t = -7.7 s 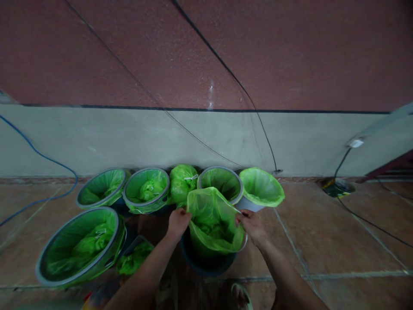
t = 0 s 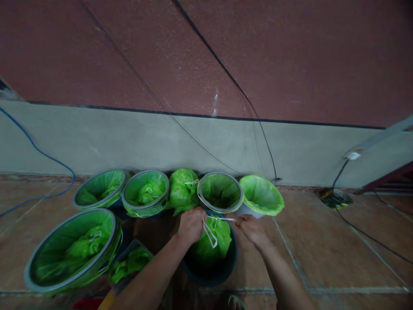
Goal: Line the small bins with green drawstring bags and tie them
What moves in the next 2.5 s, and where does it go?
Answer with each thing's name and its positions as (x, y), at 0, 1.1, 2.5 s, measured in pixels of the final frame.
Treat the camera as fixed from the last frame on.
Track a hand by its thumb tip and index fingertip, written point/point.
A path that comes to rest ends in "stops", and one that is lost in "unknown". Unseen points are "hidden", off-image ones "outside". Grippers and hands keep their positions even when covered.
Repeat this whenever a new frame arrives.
left hand: (206, 219)/(205, 224) (218, 222)/(217, 226) (217, 222)/(220, 223)
right hand: (234, 218)/(235, 226) (216, 226)/(220, 231) (219, 223)/(216, 228)

